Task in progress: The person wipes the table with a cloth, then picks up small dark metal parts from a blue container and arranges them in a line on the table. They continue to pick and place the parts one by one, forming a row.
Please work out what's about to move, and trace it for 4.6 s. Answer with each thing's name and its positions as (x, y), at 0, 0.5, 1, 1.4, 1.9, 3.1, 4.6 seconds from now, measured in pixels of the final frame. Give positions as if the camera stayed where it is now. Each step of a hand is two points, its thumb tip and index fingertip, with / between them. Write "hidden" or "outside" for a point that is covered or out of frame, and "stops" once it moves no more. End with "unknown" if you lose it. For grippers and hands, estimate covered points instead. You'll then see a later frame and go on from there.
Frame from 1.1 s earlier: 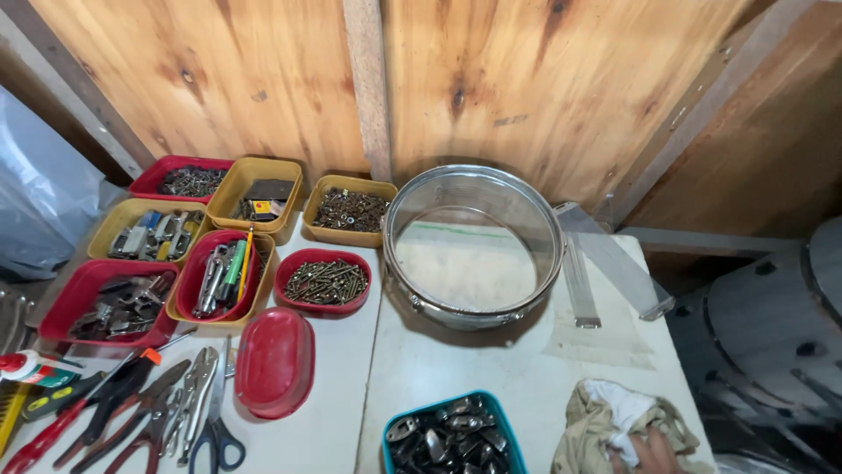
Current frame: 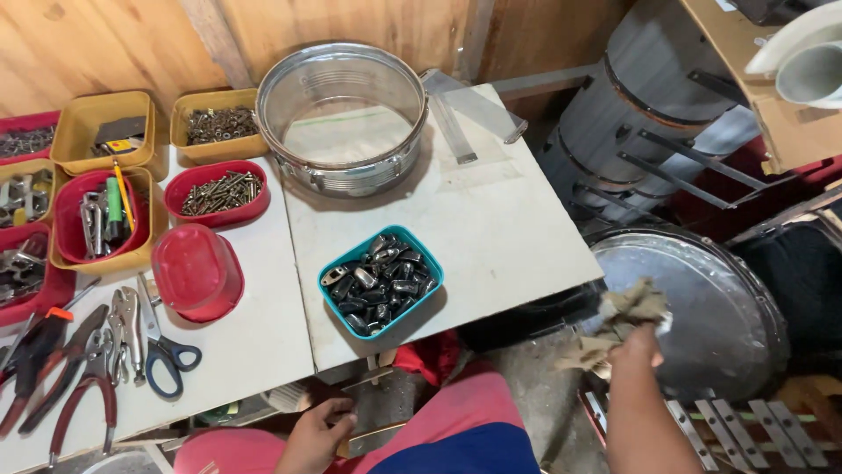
beige cloth: (621, 325) (561, 334) hidden hidden hidden hidden hidden
empty red oval tub: (196, 271) (196, 271) (196, 271) (195, 261) (216, 294) (241, 313) (236, 273)
red oval tub of screws: (218, 194) (218, 194) (218, 194) (218, 194) (218, 194) (228, 272) (232, 242)
left hand: (354, 416)/(353, 408) (341, 430)/(340, 421) (281, 348)/(276, 338) (241, 279)/(158, 276) (177, 313)/(192, 315) (182, 318)/(184, 312) (344, 281)/(340, 271)
right hand: (650, 318)/(645, 330) (582, 301)/(581, 299) (589, 291)/(592, 289) (513, 290)/(517, 282) (269, 253)/(260, 239) (258, 286)/(262, 286) (442, 279)/(447, 266)

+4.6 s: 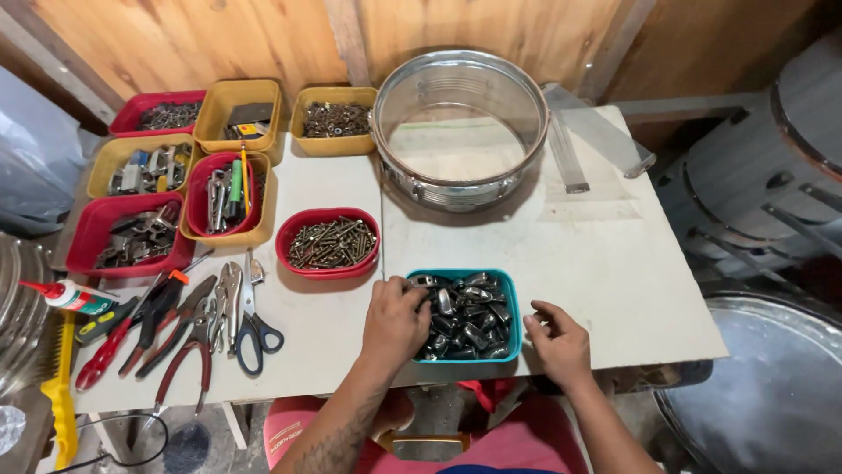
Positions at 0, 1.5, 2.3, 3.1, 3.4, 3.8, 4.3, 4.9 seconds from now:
dark chrome drum lug: (421, 282) (418, 283) (418, 283) (418, 283) (418, 283) (418, 283) (415, 304) (392, 295)
left hand: (428, 306)/(425, 295) (265, 289)/(260, 268) (421, 337)/(425, 324) (396, 280)/(397, 270) (406, 303)/(396, 296) (423, 315)/(408, 300) (421, 322)/(417, 306) (397, 306)/(388, 289)
right hand: (528, 321)/(535, 307) (542, 309)/(543, 305) stops

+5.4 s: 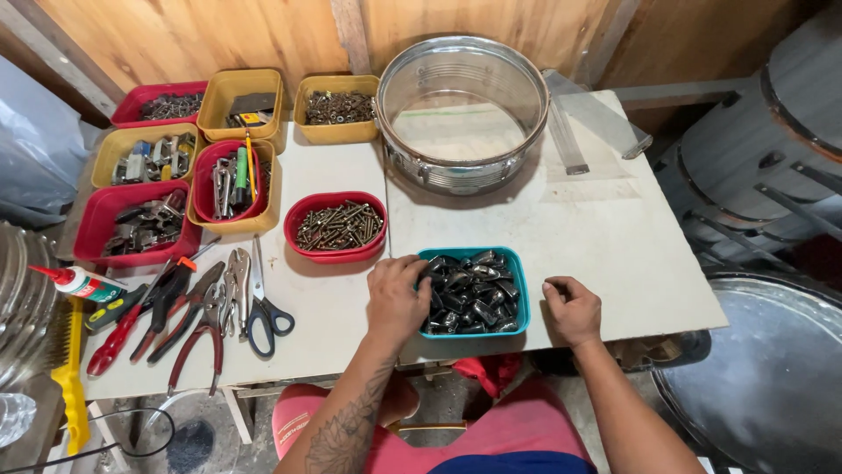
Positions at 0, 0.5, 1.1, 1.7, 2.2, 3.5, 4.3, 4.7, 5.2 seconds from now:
dark chrome drum lug: (424, 274) (444, 269) (440, 266) (437, 263) (434, 261) hidden hidden hidden hidden
dark chrome drum lug: hidden hidden hidden hidden hidden hidden (472, 278) (461, 269) (545, 271)
left hand: (430, 282)/(428, 266) (456, 284)/(453, 278) (431, 262)/(440, 254) (417, 254)/(436, 247) (421, 259)/(428, 243) unknown
right hand: (546, 286)/(547, 281) (546, 285)/(548, 280) (545, 285)/(547, 281) (545, 285)/(546, 280) (547, 287)/(547, 282) (554, 295)/(549, 294) (476, 283)/(471, 271) (459, 275)/(462, 268) (533, 275)/(548, 255)

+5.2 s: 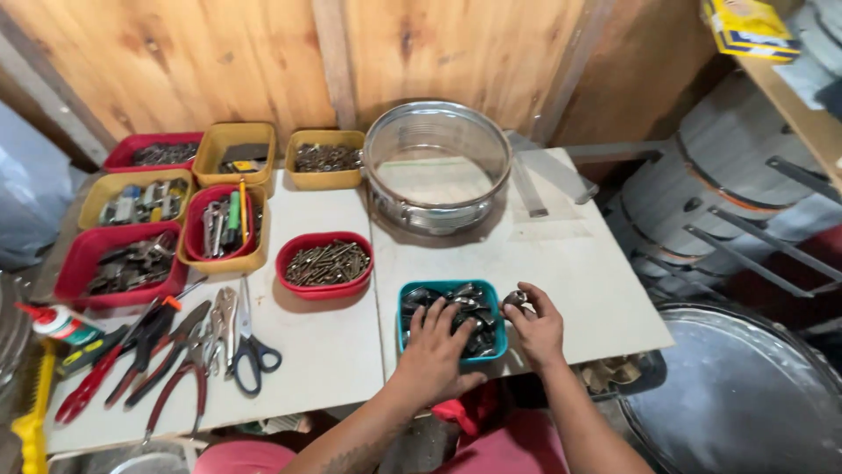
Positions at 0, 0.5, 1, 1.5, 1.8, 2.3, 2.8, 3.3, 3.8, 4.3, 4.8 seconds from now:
teal container of metal lugs: (451, 321) (438, 304) stops
dark chrome drum lug: hidden hidden hidden (473, 296) (480, 297) (519, 296) (524, 298) (518, 298) (509, 291) stops
dark chrome drum lug: hidden hidden hidden hidden hidden hidden hidden hidden (460, 315) (479, 297) (538, 294)
left hand: (481, 376)/(469, 317) (478, 346)/(459, 294) (446, 301)/(445, 294) (441, 301)/(439, 294) stops
right hand: (507, 305)/(519, 286) (513, 300)/(525, 288) (501, 310)/(518, 297) (474, 311)/(478, 293) (480, 309)/(485, 295) (511, 307)/(521, 290) (531, 308)/(531, 290) (520, 310)/(528, 293) (459, 324)/(459, 308) (480, 290)/(473, 293) (530, 295)/(543, 289)

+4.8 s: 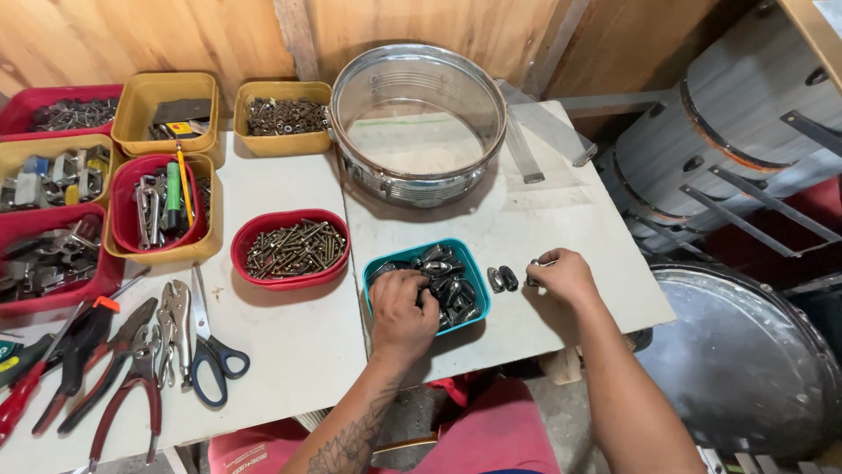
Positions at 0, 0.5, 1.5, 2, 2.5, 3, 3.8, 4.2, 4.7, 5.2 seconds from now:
dark chrome drum lug: hidden hidden (489, 292) (553, 286) (537, 274) stops
dark chrome drum lug: hidden hidden hidden hidden hidden (442, 277) (498, 286) (574, 298) (540, 271) (541, 273)
right hand: (526, 273)/(539, 265) (484, 276)/(491, 266) (484, 307)/(496, 283) (549, 295)/(545, 288) (537, 292)/(534, 286) (447, 284)/(444, 265) (499, 298)/(497, 275) (581, 300)/(573, 286) (546, 267)/(535, 255) (432, 265)/(448, 250)

